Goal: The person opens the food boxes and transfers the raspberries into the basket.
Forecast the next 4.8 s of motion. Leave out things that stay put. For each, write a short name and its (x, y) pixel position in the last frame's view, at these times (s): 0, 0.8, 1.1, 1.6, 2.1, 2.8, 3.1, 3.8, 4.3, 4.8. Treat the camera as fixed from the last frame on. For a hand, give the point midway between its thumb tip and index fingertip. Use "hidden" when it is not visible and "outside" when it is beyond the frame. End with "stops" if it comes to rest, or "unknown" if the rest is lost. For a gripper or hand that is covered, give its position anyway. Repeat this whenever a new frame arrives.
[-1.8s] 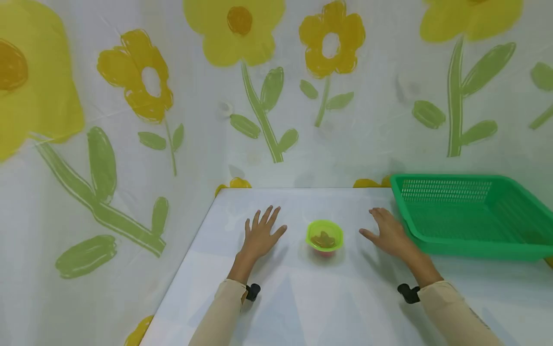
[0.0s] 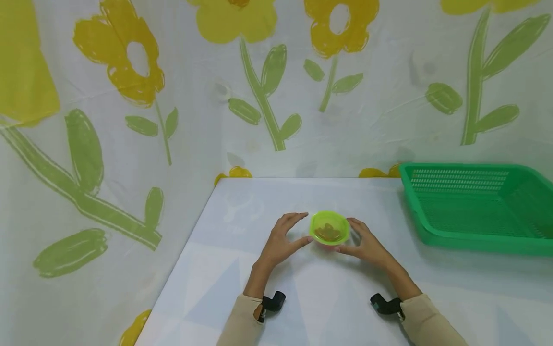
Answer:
round lime-green lid: (329, 228) (330, 227) (331, 228) (332, 228) (333, 228) (334, 228) (334, 227) (327, 213) (321, 208) (305, 203)
left hand: (308, 228) (312, 231) (312, 232) (313, 234) (312, 235) (313, 235) (313, 236) (312, 230) (302, 221) (291, 217)

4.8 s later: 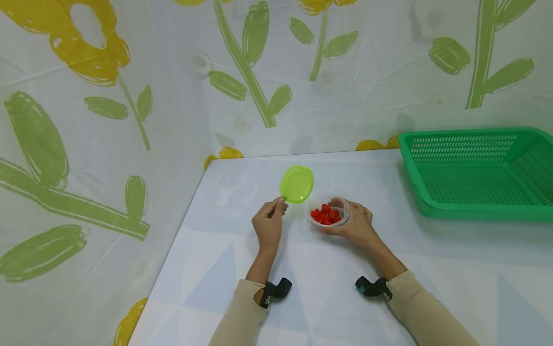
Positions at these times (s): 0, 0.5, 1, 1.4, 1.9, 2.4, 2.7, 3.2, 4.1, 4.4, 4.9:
round lime-green lid: (296, 185) (292, 188) (290, 195) (290, 198) stops
left hand: (281, 200) (278, 203) (279, 204) (278, 205) (275, 206) (274, 205) (283, 204) (300, 203) (309, 205) stops

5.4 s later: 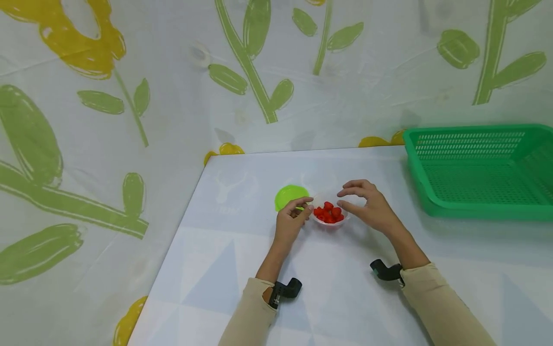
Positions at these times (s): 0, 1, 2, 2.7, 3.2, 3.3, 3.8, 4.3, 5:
red raspberry: (328, 206) (328, 206) (323, 203) (321, 204) (323, 203) (324, 202) (324, 200) (324, 198) (336, 190)
right hand: (338, 200) (330, 209) (326, 208) (323, 206) (325, 205) (325, 205) (326, 202) (326, 201) (339, 193)

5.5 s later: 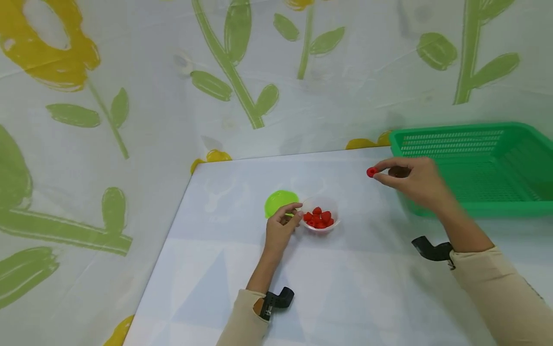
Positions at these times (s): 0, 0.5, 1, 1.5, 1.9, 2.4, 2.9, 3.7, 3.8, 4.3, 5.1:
red raspberry: (372, 172) (407, 156) (425, 146) (428, 143) (427, 145) (425, 145) (424, 145) (413, 156) (412, 158) (409, 165) (405, 154)
right hand: (373, 175) (410, 158) (426, 148) (429, 146) (429, 147) (428, 148) (425, 148) (414, 160) (413, 161) (408, 168) (405, 151)

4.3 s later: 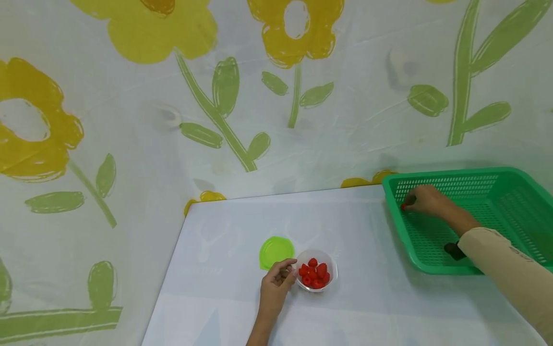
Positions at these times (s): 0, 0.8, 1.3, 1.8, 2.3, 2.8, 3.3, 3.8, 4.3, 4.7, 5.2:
red raspberry: hidden (321, 267) (321, 267) (321, 267) (321, 267) (320, 268) (318, 266) (335, 247) (362, 221) (382, 204) (401, 196)
right hand: (403, 210) (399, 200) (356, 230) (325, 263) (319, 271) (318, 274) (318, 271) (335, 251) (363, 227) (382, 211) (401, 199)

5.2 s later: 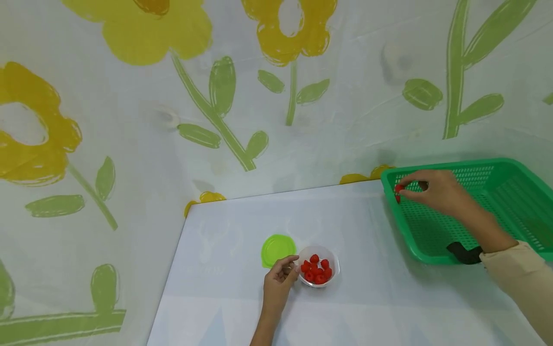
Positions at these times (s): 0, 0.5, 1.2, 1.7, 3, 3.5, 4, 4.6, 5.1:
red raspberry: (399, 189) (404, 186) (406, 193) (406, 197) (403, 202) stops
right hand: (399, 193) (404, 190) (405, 196) (403, 199) (403, 199) (379, 214) (347, 243) (324, 265) (317, 280)

